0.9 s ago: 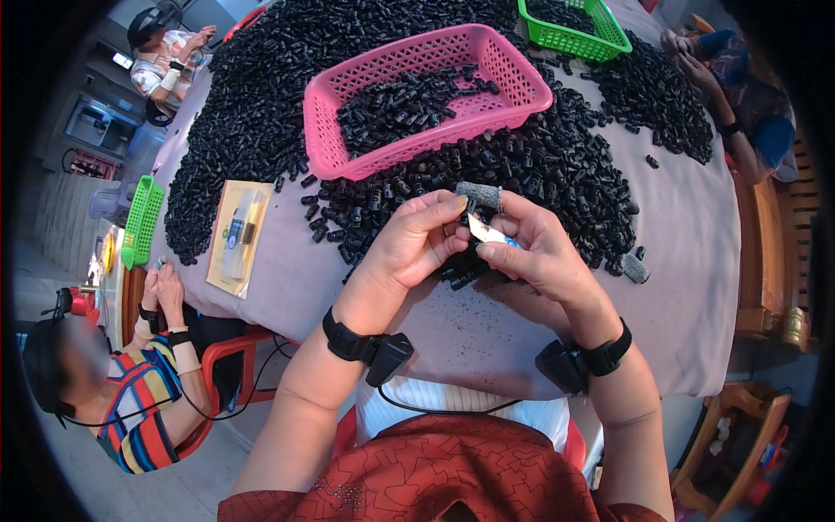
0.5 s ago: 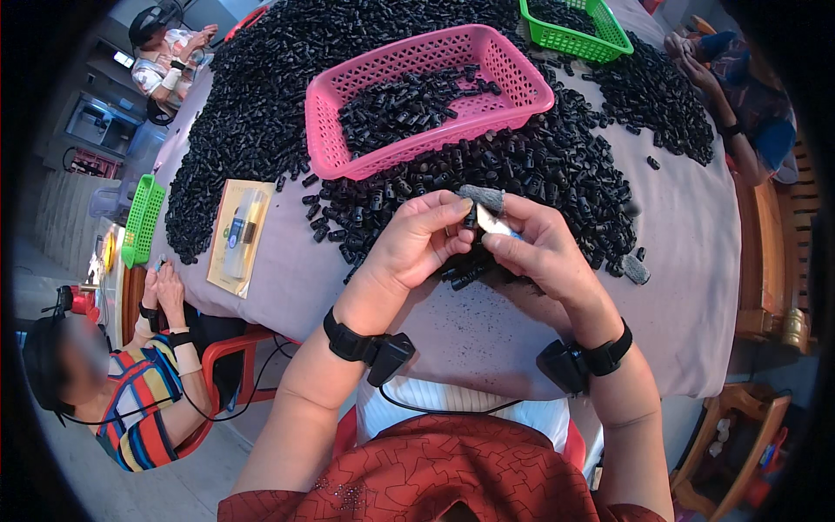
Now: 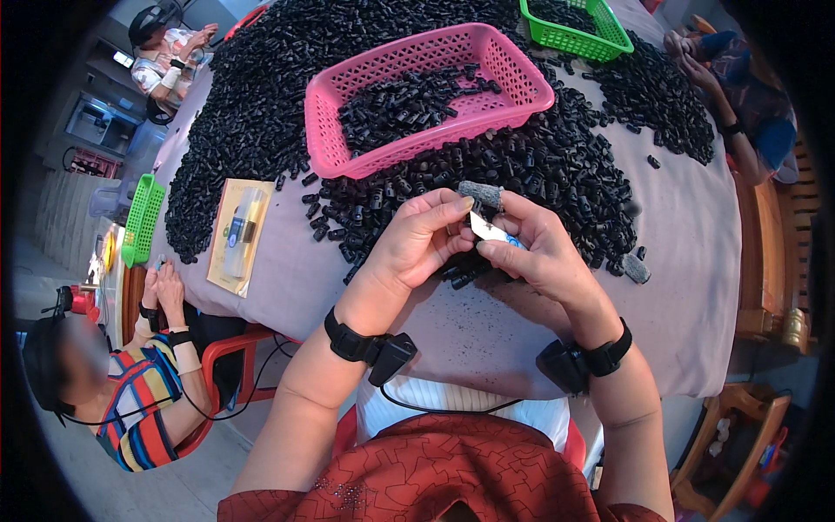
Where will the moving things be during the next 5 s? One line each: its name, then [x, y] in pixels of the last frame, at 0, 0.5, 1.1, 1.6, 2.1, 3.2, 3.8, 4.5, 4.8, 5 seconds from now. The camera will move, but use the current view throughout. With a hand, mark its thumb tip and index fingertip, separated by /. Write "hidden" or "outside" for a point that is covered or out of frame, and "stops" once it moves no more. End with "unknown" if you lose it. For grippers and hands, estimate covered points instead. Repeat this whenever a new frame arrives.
small blue-handled knife: [493, 234] [494, 235] [501, 220] [489, 237] [498, 225] [520, 196] [507, 208] [505, 210] [502, 215] [493, 226]
small black plastic part: hidden hidden hidden hidden hidden hidden [475, 209] [456, 195] [456, 195] [462, 199]
left hand: [461, 198]/[464, 203] [454, 194]/[464, 198] [457, 196]/[465, 203] [450, 195]/[467, 199] [458, 199]/[465, 203] [471, 220]/[475, 201] [465, 213]/[467, 200] [442, 196]/[454, 184] [440, 197]/[453, 188] [444, 197]/[458, 190]
right hand: [488, 245]/[471, 200] [486, 249]/[470, 206] [489, 236]/[473, 203] [481, 248]/[468, 199] [487, 239]/[473, 206] [509, 201]/[506, 196] [497, 216]/[488, 202] [495, 220]/[488, 196] [491, 226]/[483, 191] [486, 238]/[477, 190]

